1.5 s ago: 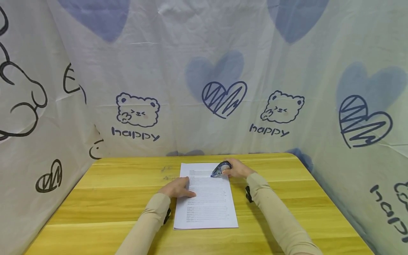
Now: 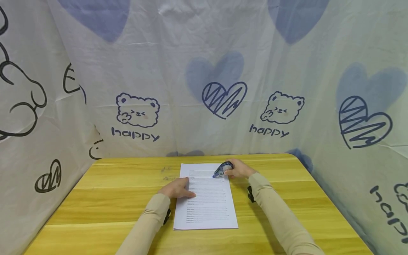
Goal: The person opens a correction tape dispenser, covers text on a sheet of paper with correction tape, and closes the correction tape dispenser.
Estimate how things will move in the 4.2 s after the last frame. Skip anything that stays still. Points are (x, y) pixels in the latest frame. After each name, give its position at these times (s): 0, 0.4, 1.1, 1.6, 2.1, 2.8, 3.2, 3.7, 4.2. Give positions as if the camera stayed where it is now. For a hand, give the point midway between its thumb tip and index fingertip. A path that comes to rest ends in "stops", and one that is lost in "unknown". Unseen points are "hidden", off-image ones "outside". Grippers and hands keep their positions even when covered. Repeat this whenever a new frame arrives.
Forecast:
left hand: (192, 183) (192, 184) (192, 185) (192, 184) (192, 184) (190, 178) (189, 172) (193, 168) (197, 169)

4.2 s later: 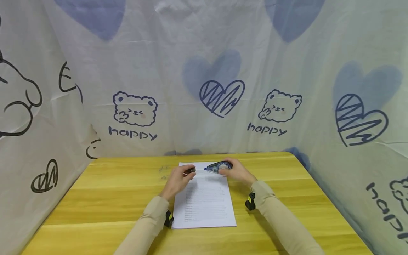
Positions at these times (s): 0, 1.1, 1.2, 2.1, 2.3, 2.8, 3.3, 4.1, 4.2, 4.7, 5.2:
blue correction tape dispenser: (219, 166) (214, 170) (214, 171) (210, 169) (208, 171) (205, 175) (215, 174) (238, 172) (239, 172) (248, 174) (258, 173)
small black correction tape cap: (191, 171) (195, 172) (196, 172) (196, 172) (194, 170) (195, 172) (205, 171) (229, 168) (231, 167) (241, 169) (250, 170)
left hand: (195, 168) (199, 170) (200, 170) (199, 170) (197, 168) (196, 169) (190, 167) (180, 168) (179, 168) stops
right hand: (217, 166) (211, 168) (211, 169) (206, 167) (204, 169) (202, 173) (213, 172) (234, 171) (237, 172) (246, 173) (255, 171)

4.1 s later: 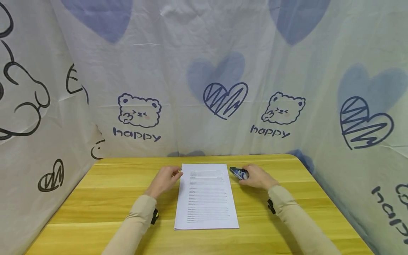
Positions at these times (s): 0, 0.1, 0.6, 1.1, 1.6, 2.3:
blue correction tape dispenser: (240, 174) (242, 174) (251, 176) (261, 175) (266, 175) (267, 176)
small black correction tape cap: (232, 169) (234, 169) (244, 171) (253, 172) (258, 173) (259, 172)
right hand: (237, 173) (239, 174) (248, 175) (258, 174) (263, 173) (263, 174)

